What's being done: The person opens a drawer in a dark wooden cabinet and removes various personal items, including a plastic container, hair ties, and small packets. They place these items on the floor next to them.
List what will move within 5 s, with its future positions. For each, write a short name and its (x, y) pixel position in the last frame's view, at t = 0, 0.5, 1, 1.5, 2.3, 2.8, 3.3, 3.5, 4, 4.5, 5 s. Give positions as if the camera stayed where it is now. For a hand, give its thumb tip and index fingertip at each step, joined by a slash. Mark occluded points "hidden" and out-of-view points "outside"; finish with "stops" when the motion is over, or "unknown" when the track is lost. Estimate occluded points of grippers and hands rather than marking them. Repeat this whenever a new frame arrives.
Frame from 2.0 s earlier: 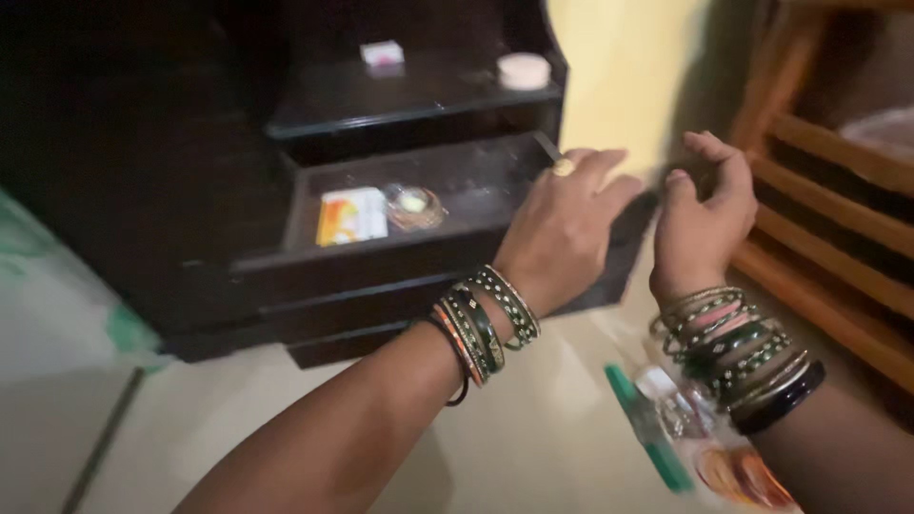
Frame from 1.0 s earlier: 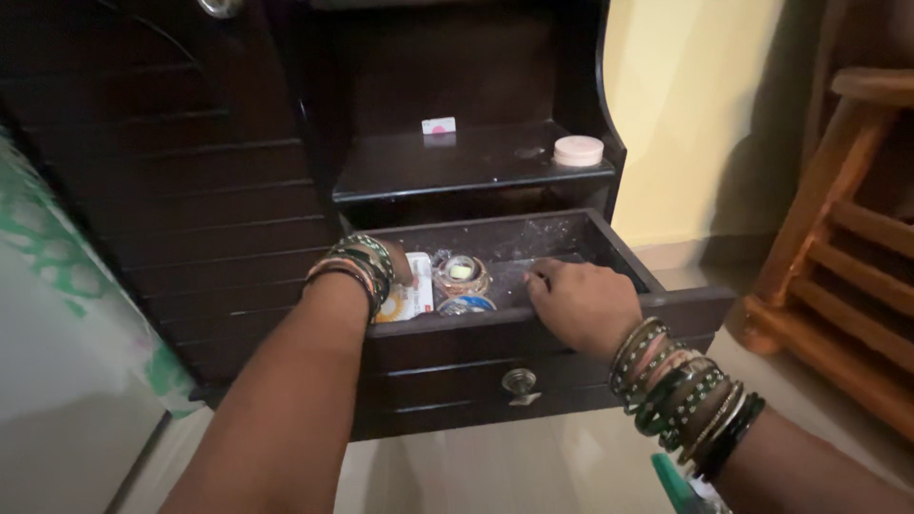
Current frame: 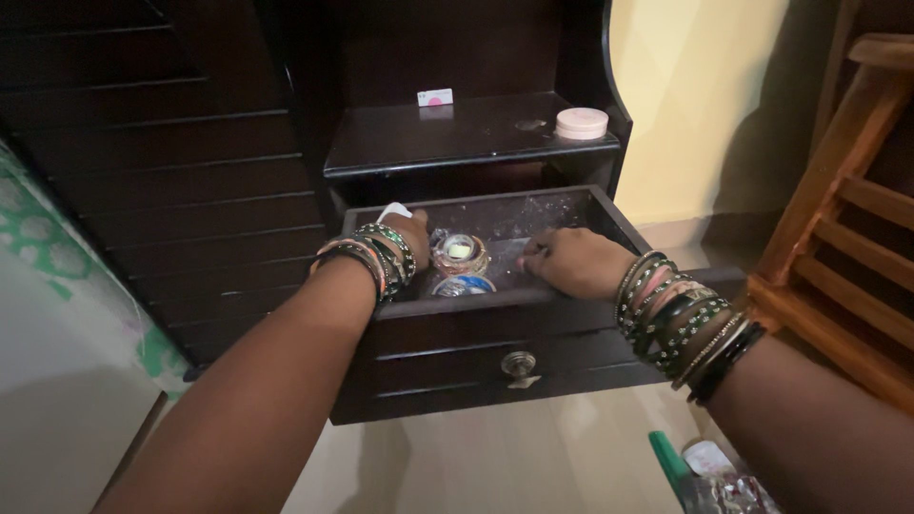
bundle of white medicine boxes: (396, 221) (408, 260) (415, 249) (562, 225) outside (826, 448) (763, 463) (737, 471) (730, 493) (717, 498) (710, 505)
left hand: (414, 256)/(413, 225) (412, 230)/(407, 212) (403, 200)/(404, 199) (521, 193)/(523, 165) (819, 460)/(839, 405) (748, 487)/(757, 447) (706, 485)/(710, 463) (690, 488)/(688, 464) (669, 502)/(672, 481) outside/(666, 500) outside/(657, 503)
right hand: (522, 262)/(528, 259) (523, 258)/(532, 253) (521, 267)/(530, 263) (612, 198)/(587, 194) outside (856, 467)/(859, 449) (765, 479)/(792, 457) (745, 491)/(765, 470) (757, 513)/(775, 497) (739, 511)/(761, 493) outside/(756, 510)

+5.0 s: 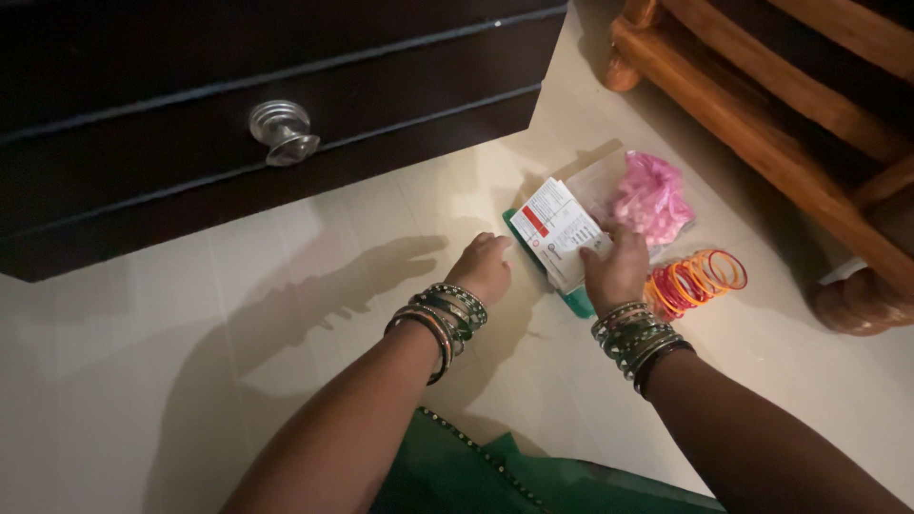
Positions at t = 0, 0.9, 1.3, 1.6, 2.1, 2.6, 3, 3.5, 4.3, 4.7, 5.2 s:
bundle of white medicine boxes: (560, 233) (563, 253) (606, 287) hidden hidden hidden hidden hidden hidden hidden hidden
left hand: (505, 261)/(507, 241) (506, 274)/(510, 250) (515, 254)/(516, 222) (538, 168)/(569, 123) unknown
right hand: (584, 251)/(604, 225) (584, 269)/(590, 232) (578, 242)/(587, 210) (601, 138)/(607, 90) unknown

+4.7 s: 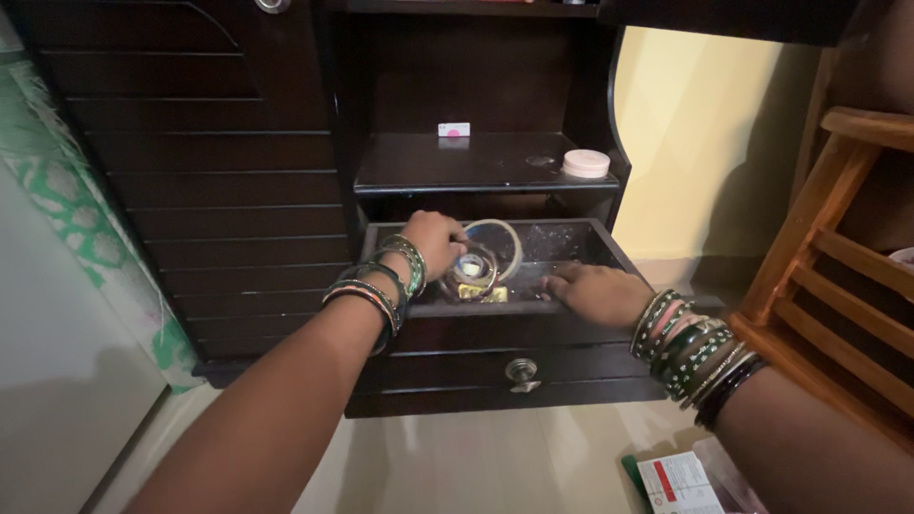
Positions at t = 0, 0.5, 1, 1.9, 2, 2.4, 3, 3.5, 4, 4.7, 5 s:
stack of white and blue bangles: (487, 253) (531, 263) (609, 247) (780, 428) (772, 453) outside outside outside outside outside hidden
left hand: (464, 250)/(462, 245) (509, 254)/(510, 243) (551, 233)/(545, 221) (760, 458)/(762, 411) (748, 490)/(750, 442) outside outside outside outside outside outside/(749, 498)
right hand: (548, 284)/(551, 296) (545, 272)/(561, 269) (598, 241)/(590, 236) (762, 411)/(761, 411) (750, 448)/(753, 439) outside outside outside outside outside outside

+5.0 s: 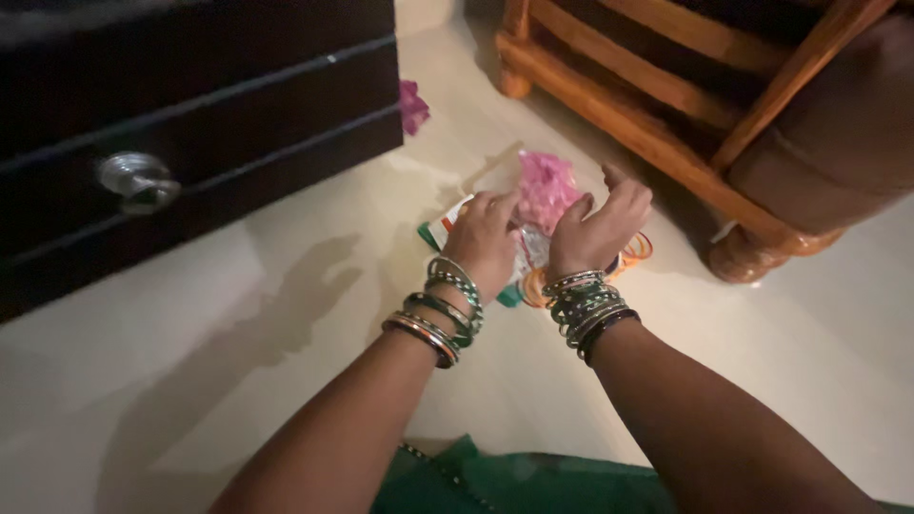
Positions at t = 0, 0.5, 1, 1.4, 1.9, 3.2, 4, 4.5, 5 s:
left hand: (513, 235)/(518, 195) outside outside outside outside outside outside outside outside
right hand: (588, 204)/(607, 175) outside outside outside outside outside outside outside outside

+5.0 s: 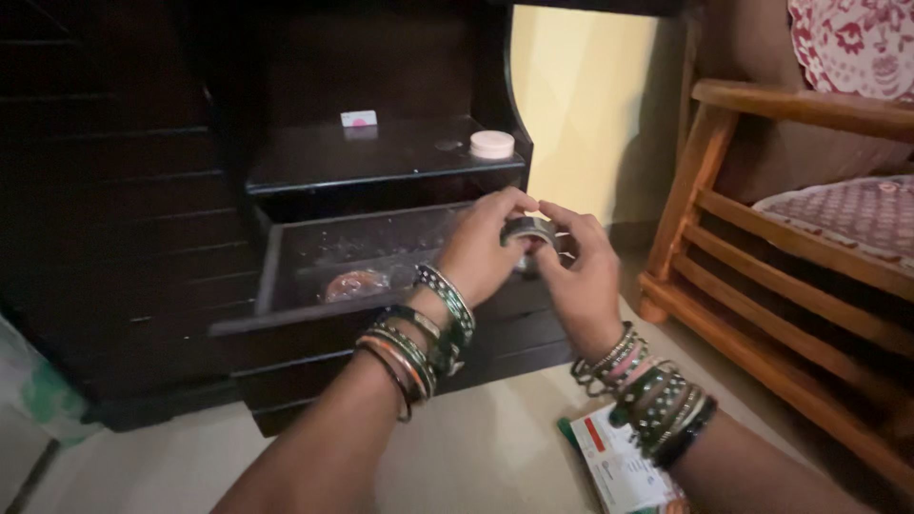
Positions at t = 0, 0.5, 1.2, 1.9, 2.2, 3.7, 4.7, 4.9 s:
small round jar with pale green center: (528, 238) (653, 365) (674, 418) hidden hidden (676, 399) stops
copper bangles in clear plastic wrap: (356, 286) (356, 286) (356, 286) (356, 286) (356, 286) (356, 286) (356, 286) (397, 303)
gold blister strip of pills: (417, 290) (417, 290) (417, 290) (417, 290) (417, 290) (417, 290) (417, 290) (451, 298)
left hand: (528, 238)/(529, 207) (643, 378)/(650, 338) (651, 466)/(653, 425) (624, 446)/(630, 431) (625, 450)/(629, 440) (667, 275)/(671, 259) (404, 289)/(397, 265) (401, 295)/(388, 281)
right hand: (540, 247)/(544, 208) (659, 372)/(654, 339) (679, 416)/(682, 401) (640, 433)/(643, 421) (633, 439)/(639, 425) (688, 229)/(685, 208) (467, 299)/(467, 293) (470, 294)/(460, 285)

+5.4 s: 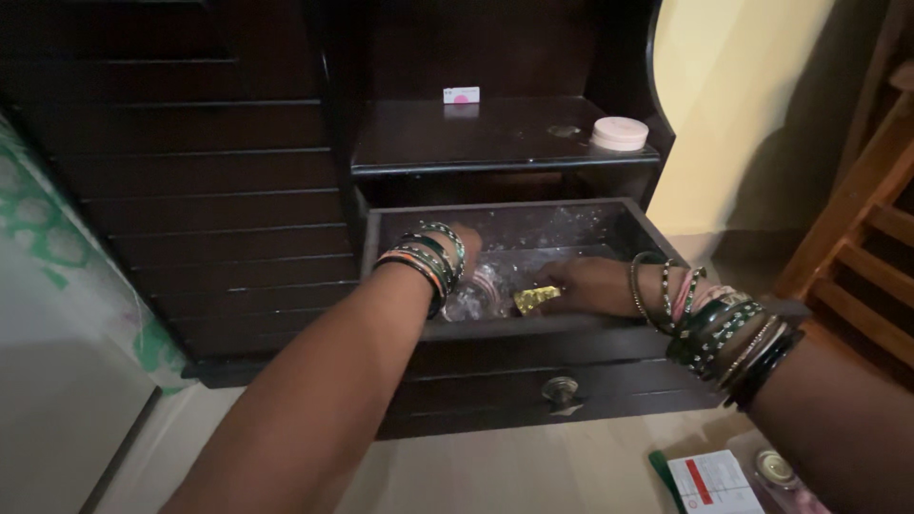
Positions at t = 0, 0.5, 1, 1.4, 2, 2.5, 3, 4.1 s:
copper bangles in clear plastic wrap: (476, 294) (549, 259) (553, 264) (578, 248) (842, 284) (828, 453) (767, 494) outside
gold blister strip of pills: (537, 298) (554, 308) (554, 308) (554, 308) (554, 308) hidden hidden hidden
left hand: (459, 271)/(461, 261) (539, 246)/(522, 235) (538, 255)/(512, 252) (562, 241)/(540, 234) (785, 323)/(791, 262) (771, 499)/(797, 460) outside/(739, 502) outside
right hand: (540, 312)/(539, 281) (567, 258)/(590, 244) (576, 263)/(582, 229) (598, 247)/(609, 204) (862, 302)/(909, 263) (845, 460)/(874, 449) (779, 500)/(807, 503) outside

